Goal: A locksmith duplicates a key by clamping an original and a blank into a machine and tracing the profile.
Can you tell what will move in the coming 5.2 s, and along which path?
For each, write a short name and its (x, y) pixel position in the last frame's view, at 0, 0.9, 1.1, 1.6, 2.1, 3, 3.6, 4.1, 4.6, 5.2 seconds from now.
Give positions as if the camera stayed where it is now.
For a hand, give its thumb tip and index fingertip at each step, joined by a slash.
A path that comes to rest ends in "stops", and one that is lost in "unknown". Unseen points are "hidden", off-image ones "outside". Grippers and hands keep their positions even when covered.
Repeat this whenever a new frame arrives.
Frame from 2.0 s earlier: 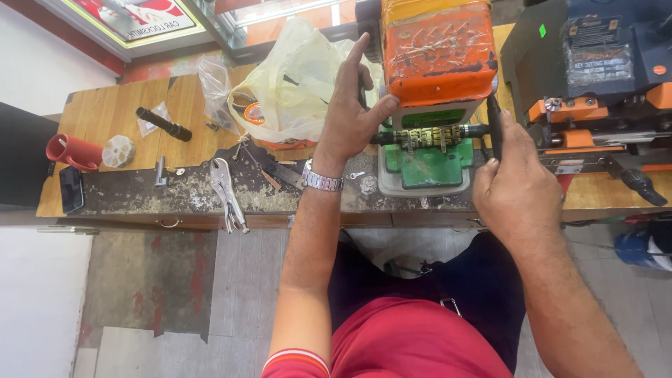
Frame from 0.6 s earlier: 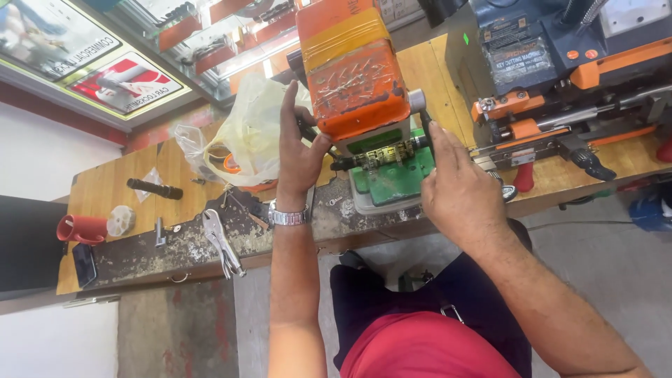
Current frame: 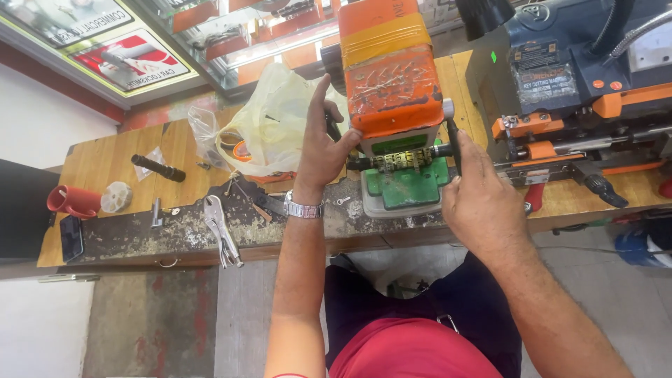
left hand: (362, 133)/(322, 78) (361, 132)/(326, 79) (359, 133)/(322, 78) (360, 132)/(324, 80) (360, 132)/(325, 80) (318, 133)/(311, 130) (340, 113)/(351, 157) (353, 116)/(369, 135) (348, 104)/(368, 145) (358, 127)/(356, 105)

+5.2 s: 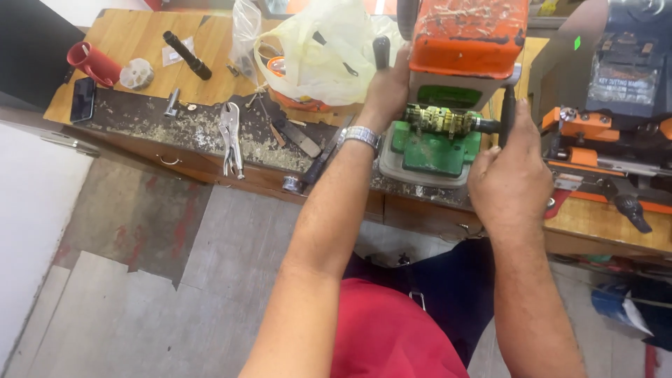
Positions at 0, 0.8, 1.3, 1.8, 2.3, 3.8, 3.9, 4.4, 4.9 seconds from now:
left hand: (406, 73)/(413, 48) (412, 42)/(421, 83) (409, 44)/(421, 84) (421, 37)/outside (420, 37)/outside (420, 40)/outside (420, 39)/outside (419, 43)/outside (418, 45)/outside

